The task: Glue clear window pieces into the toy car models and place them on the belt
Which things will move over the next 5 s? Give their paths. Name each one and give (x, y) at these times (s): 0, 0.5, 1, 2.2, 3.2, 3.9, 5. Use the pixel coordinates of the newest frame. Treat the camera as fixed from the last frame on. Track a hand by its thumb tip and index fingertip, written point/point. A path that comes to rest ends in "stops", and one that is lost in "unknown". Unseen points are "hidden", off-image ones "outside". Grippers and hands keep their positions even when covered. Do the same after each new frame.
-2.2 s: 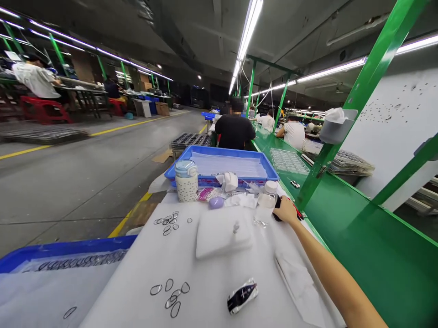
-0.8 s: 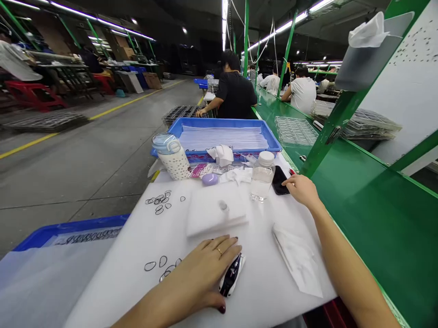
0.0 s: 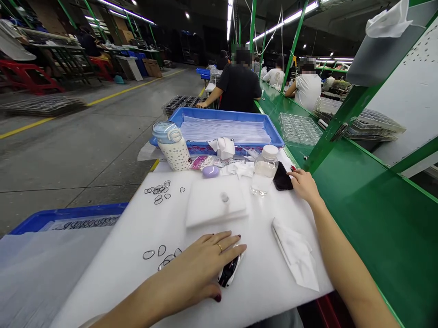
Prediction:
black and white toy car: (231, 269) (231, 269) (235, 267) (238, 250) (238, 250) (238, 250) (244, 260)
black and white toy car: (306, 158) (306, 158) (306, 158) (306, 158) (306, 158) (306, 158) (332, 189)
clear glue syringe: (225, 200) (225, 200) (225, 200) (270, 220) (269, 224) (270, 227) (229, 203)
left hand: (213, 297)/(247, 250) (211, 297)/(246, 250) (239, 293)/(247, 251) (254, 263)/(245, 251) (252, 265)/(243, 252) (252, 264)/(243, 253) (243, 280)/(246, 249)
right hand: (293, 178)/(286, 174) (299, 174)/(291, 167) (230, 218)/(223, 195) (271, 204)/(270, 233) (264, 209)/(267, 237) (262, 211)/(267, 240) (332, 189)/(337, 182)

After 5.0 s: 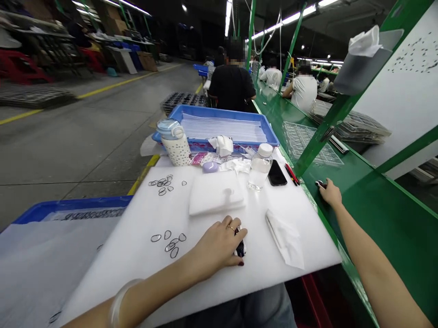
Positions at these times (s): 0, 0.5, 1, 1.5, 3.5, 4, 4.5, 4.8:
black and white toy car: (321, 185) (295, 209) (289, 207) stops
white wiping cloth: (285, 239) (285, 239) (282, 242) (293, 238) (267, 159) (211, 255) (251, 249) (252, 247)
clear black-edged window piece: hidden hidden hidden (171, 247) (215, 253) (208, 260) (225, 246) (238, 243)
left hand: (239, 262)/(242, 236) (238, 260)/(247, 234) (168, 257)/(178, 246) (173, 263)/(187, 257) (211, 257)/(214, 246) (212, 258)/(214, 249) (227, 248)/(227, 242) (238, 246)/(240, 240)
right hand: (321, 185)/(326, 179) (285, 209)/(281, 204) (281, 208)/(290, 220) (301, 210)/(302, 222) (277, 134)/(271, 148) (223, 261)/(212, 263) (252, 231)/(247, 235) (249, 234)/(246, 234)

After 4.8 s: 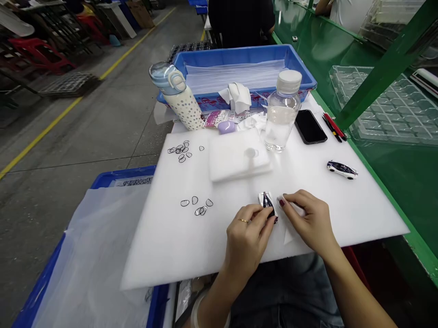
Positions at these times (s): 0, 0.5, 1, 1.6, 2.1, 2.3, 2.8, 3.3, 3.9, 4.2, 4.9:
black and white toy car: (268, 205) (269, 208) (269, 208) (268, 208) (268, 209) (268, 209) (266, 217) (261, 218) (263, 219) stops
white wiping cloth: (289, 217) (288, 222) (288, 222) (289, 221) (287, 222) (288, 222) (284, 218) (282, 230) (281, 228) (283, 218) (291, 228)
clear black-edged window piece: (270, 210) (269, 208) (269, 208) (268, 208) (268, 209) (268, 209) (267, 215) (263, 216) (264, 216) (266, 216) (268, 217)
left hand: (270, 214)/(273, 207) (263, 213)/(265, 200) (263, 213)/(267, 200) (263, 213)/(266, 200) (262, 213)/(267, 201) (261, 215)/(267, 202) (268, 223)/(263, 204) (262, 218)/(262, 206) (260, 218)/(261, 206) (260, 221)/(262, 203) (251, 223)/(265, 203)
right hand: (283, 201)/(279, 201) (278, 206)/(275, 206) (277, 208)/(275, 207) (276, 206)/(276, 209) (276, 209)/(279, 212) (277, 207)/(279, 213) (284, 208)/(276, 206) (278, 216)/(270, 214) (279, 216)/(270, 213) (288, 217)/(278, 211) (294, 216)/(282, 208)

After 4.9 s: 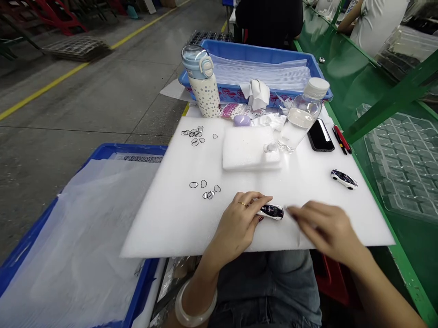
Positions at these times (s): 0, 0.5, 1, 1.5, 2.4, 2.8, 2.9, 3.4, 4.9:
black and white toy car: (271, 212) (336, 192) (434, 216) outside stops
black and white toy car: (344, 179) (344, 179) (344, 179) (344, 178) (269, 219) (276, 216) (278, 215) (276, 214) (273, 225)
clear glue syringe: (270, 149) (270, 149) (270, 149) (270, 149) (275, 145) (343, 200) (337, 202) (328, 199) (267, 134)
white wiping cloth: (294, 223) (310, 180) (314, 180) (314, 180) (314, 180) (314, 180) (314, 180) (314, 180) hidden
left hand: (255, 214)/(272, 197) (260, 209)/(256, 190) unknown
right hand: (299, 213)/(288, 204) (324, 197)/(326, 177) (428, 215)/outside (345, 181)/(348, 163) (263, 145)/(264, 159) (371, 190)/(316, 214) (380, 184)/(328, 218) (354, 182)/(320, 214) (293, 119)/(280, 127)

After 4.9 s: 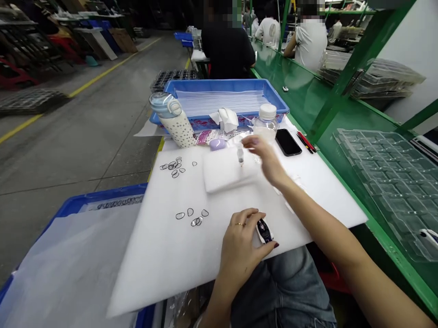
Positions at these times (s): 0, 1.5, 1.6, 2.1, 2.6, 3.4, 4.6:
black and white toy car: (264, 231) (257, 222) stops
white wiping cloth: hidden (269, 278) (270, 276) (269, 273) (326, 232) (275, 264) (299, 227)
clear black-edged window piece: (197, 221) (197, 221) (197, 221) (197, 221) (198, 221) (260, 232) (255, 236)
left hand: (270, 240)/(266, 215) (276, 232)/(259, 268) (282, 241)/(261, 270) (265, 239)/(248, 273) (197, 220)/(203, 216) (261, 235)/(263, 227) (254, 234)/(252, 228)
right hand: (254, 137)/(248, 145) (276, 255)/(274, 252) (276, 241)/(277, 254) (284, 228)/(287, 247) (320, 211)/(326, 216) (262, 227)/(264, 241) (295, 218)/(287, 213)

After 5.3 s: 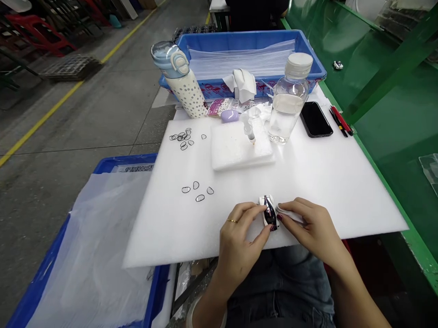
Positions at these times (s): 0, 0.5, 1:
right hand: (281, 214)/(276, 211) (279, 213)/(276, 211) (297, 218)/(286, 210)

